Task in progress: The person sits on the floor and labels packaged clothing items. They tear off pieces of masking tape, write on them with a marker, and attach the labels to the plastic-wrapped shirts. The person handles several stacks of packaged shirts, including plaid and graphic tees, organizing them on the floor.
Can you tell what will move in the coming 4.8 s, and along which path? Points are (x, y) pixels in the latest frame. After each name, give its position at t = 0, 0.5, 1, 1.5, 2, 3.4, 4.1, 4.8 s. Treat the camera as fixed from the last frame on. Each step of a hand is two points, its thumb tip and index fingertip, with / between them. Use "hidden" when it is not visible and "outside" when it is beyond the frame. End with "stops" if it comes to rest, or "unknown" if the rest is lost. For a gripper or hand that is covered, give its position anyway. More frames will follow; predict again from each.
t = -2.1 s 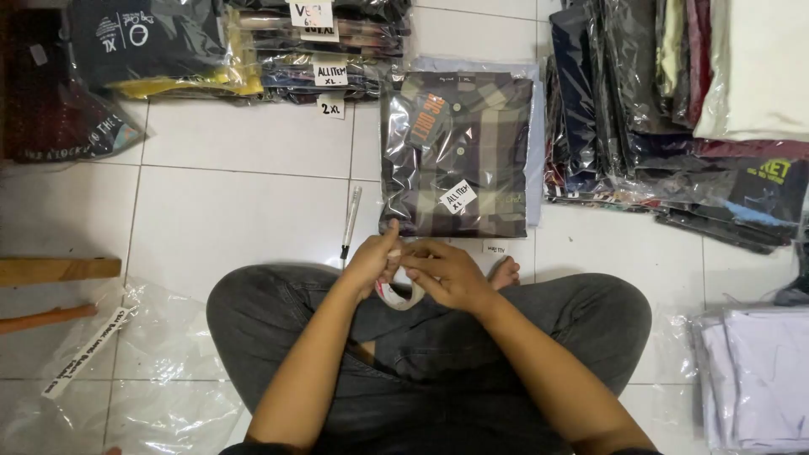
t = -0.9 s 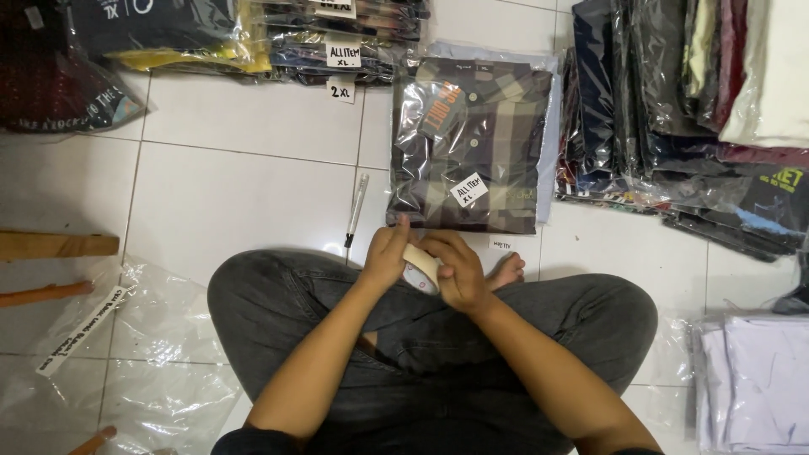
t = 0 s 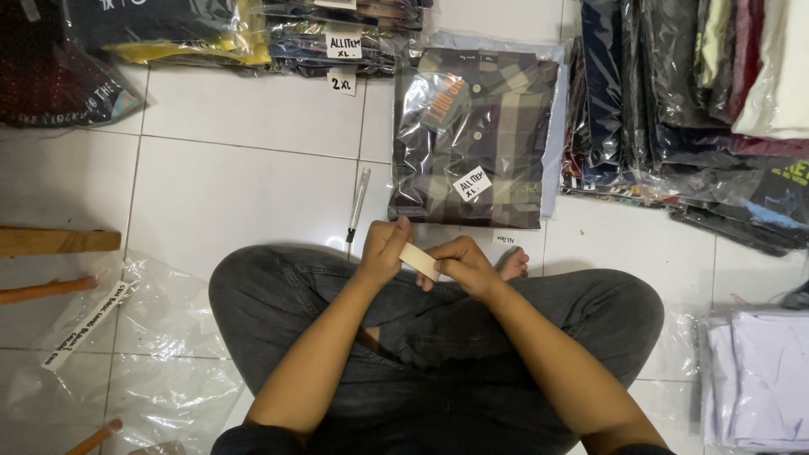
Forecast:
left hand: (405, 212)/(404, 257) (418, 222)/(404, 262) (402, 213)/(403, 257) (399, 211)/(400, 255) (396, 210)/(401, 254) (378, 206)/(392, 247) (385, 207)/(395, 250) (386, 207)/(396, 248)
right hand: (435, 269)/(414, 266) (432, 265)/(420, 272) (424, 256)/(408, 268) (428, 254)/(410, 251) (431, 255)/(408, 247) (426, 243)/(424, 241) (431, 240)/(425, 239) (435, 235)/(422, 239)

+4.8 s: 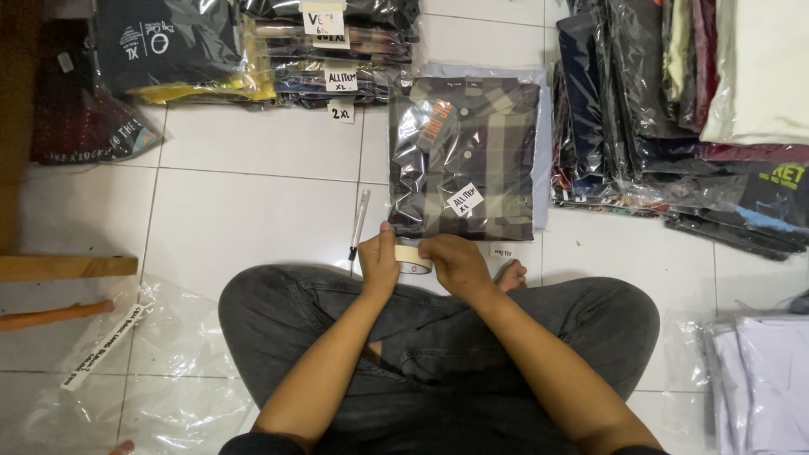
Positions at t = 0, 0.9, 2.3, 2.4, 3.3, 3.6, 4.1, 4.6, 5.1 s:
right hand: (430, 246)/(418, 251) (422, 260)/(419, 254) (425, 252)/(420, 254) (424, 251)/(419, 256) (420, 253)/(419, 258) (425, 251)/(424, 261) (421, 260)/(408, 247) (415, 261)/(409, 255) (424, 254)/(421, 262)

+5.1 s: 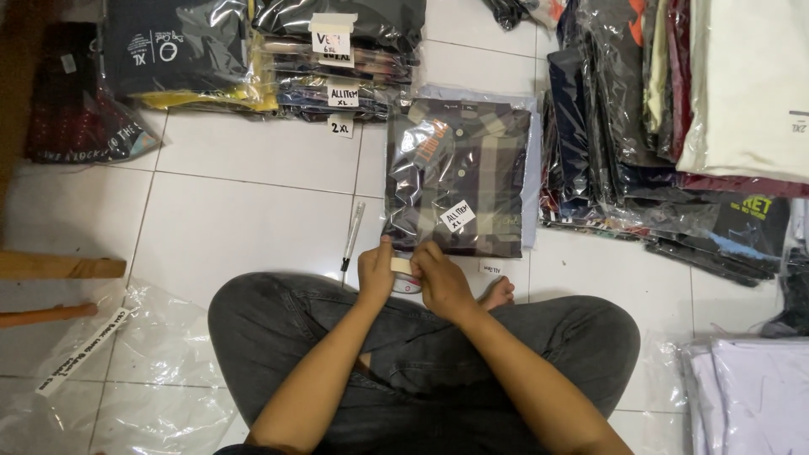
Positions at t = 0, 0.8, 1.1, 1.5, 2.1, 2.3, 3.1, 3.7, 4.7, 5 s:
masking tape roll: (404, 274) (404, 279) (405, 285) (405, 284) (405, 288) (406, 285) (409, 276) (399, 290) (393, 270) (390, 270)
left hand: (383, 235)/(391, 270) (392, 238)/(395, 267) (399, 240)/(403, 261) (393, 236)/(390, 268) (396, 237)/(389, 271) (394, 237)/(391, 270) (405, 243)/(396, 268) (409, 259)/(392, 256) (401, 275)/(400, 290) (402, 274)/(399, 290)
right hand: (419, 267)/(417, 275) (414, 271)/(411, 272) (416, 261)/(413, 268) (417, 255)/(415, 259) (414, 270)/(414, 267) (416, 262)/(415, 263) (429, 249)/(428, 256) (413, 269)/(423, 263) (405, 281)/(404, 261) (408, 271)/(408, 266)

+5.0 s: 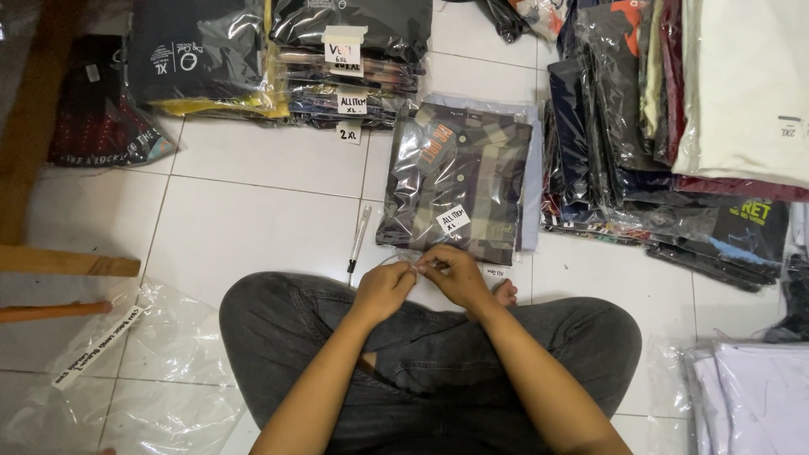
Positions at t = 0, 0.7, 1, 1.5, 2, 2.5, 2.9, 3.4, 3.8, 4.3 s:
masking tape roll: (399, 269) (406, 278) (404, 276) (400, 266) (396, 265) (407, 279) (405, 282) (391, 271) (415, 302) (415, 302)
small piece of masking tape: hidden hidden hidden hidden hidden hidden hidden (481, 231) (455, 247) (453, 223)
left hand: (411, 273)/(408, 289) (411, 267)/(417, 285) (409, 267)/(416, 281) (414, 276)/(417, 280) (411, 276)/(414, 287) (409, 272)/(414, 294) (408, 262)/(414, 282) (412, 282)/(405, 291) (448, 262)/(434, 252) (454, 234)/(450, 221)
right hand: (417, 271)/(417, 266) (416, 268)/(419, 267) (416, 267)/(419, 261) (420, 270)/(421, 266) (418, 271)/(416, 267) (418, 270)/(415, 271) (419, 266)/(416, 267) (482, 232)/(479, 223) (461, 247)/(464, 202) (461, 221)/(467, 174)

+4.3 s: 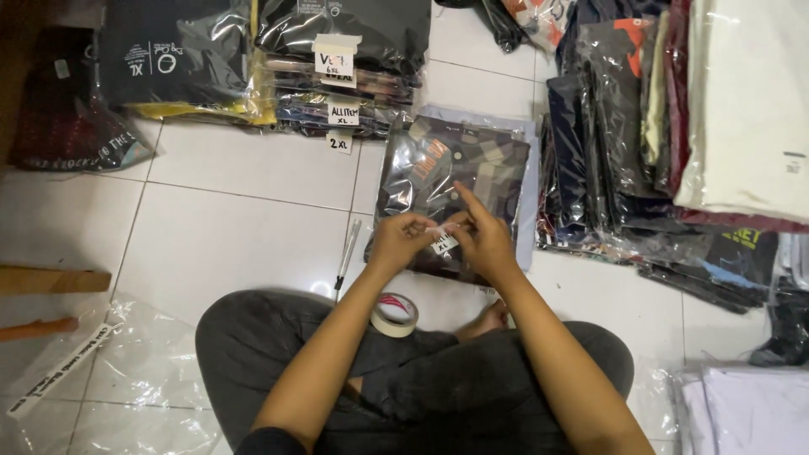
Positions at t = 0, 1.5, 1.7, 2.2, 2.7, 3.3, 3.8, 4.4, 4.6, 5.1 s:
white ALL ITEM XL paper label: (444, 241) (430, 213) (431, 213) (435, 215) (435, 212) (438, 215) (516, 223) (570, 256) (561, 264) (483, 263)
small piece of masking tape: (437, 230) (432, 211) (432, 212) (435, 213) (435, 209) (436, 210) (520, 208) (578, 244) (566, 249) (484, 246)
plastic-wrapped plaid shirt bundle: (453, 193) (453, 193) (453, 193) (453, 193) (453, 193) (453, 193) (453, 193) (455, 177) (464, 170) (475, 135)
left hand: (439, 241)/(434, 227) (423, 219)/(418, 223) (423, 219)/(418, 224) (426, 219)/(421, 222) (427, 224)/(422, 219) (429, 222)/(424, 219) (414, 239)/(360, 238) (419, 221)/(414, 226) (437, 200)/(432, 204) (458, 171)/(459, 165)
right hand: (446, 230)/(454, 181) (446, 213)/(448, 208) (445, 214)/(448, 209) (449, 214)/(449, 208) (448, 208)/(454, 188) (441, 211)/(455, 180) (525, 225)/(552, 206) (573, 259)/(573, 260) (563, 263)/(561, 266) (490, 260)/(490, 261)

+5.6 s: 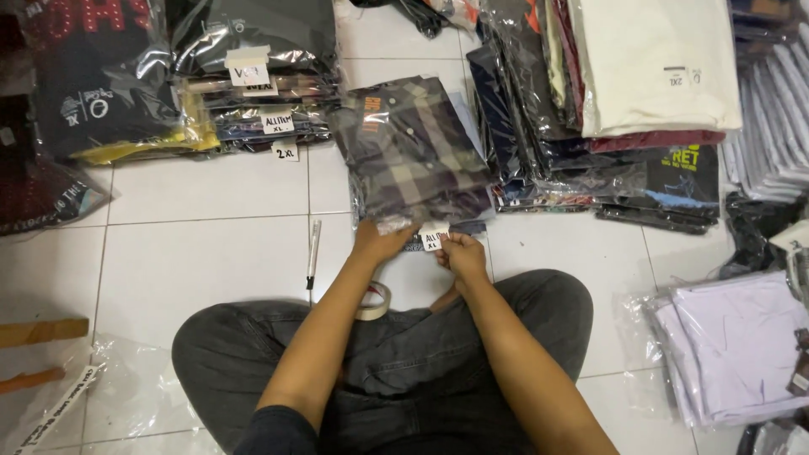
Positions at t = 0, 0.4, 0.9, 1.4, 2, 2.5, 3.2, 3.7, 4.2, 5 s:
plastic-wrapped plaid shirt bundle: (411, 150) (409, 143) (412, 140) (413, 142) (412, 138) (414, 139) (418, 114) (425, 128) stops
left hand: (414, 226)/(402, 219) (419, 208)/(407, 202) (419, 220)/(404, 202) (420, 223)/(403, 202) (416, 227)/(400, 211) (410, 225)/(396, 213) (401, 220)/(398, 204) (395, 201)/(382, 195) (376, 214)/(373, 207) (375, 261)/(386, 250)
right hand: (443, 237)/(445, 239) (434, 232)/(436, 235) (435, 232)/(436, 235) (427, 263)/(430, 223) (429, 262)/(441, 216) (435, 229)/(471, 191) (463, 108)/(453, 98) (440, 190)/(431, 168) (444, 217)/(429, 177) (414, 248)/(405, 230)

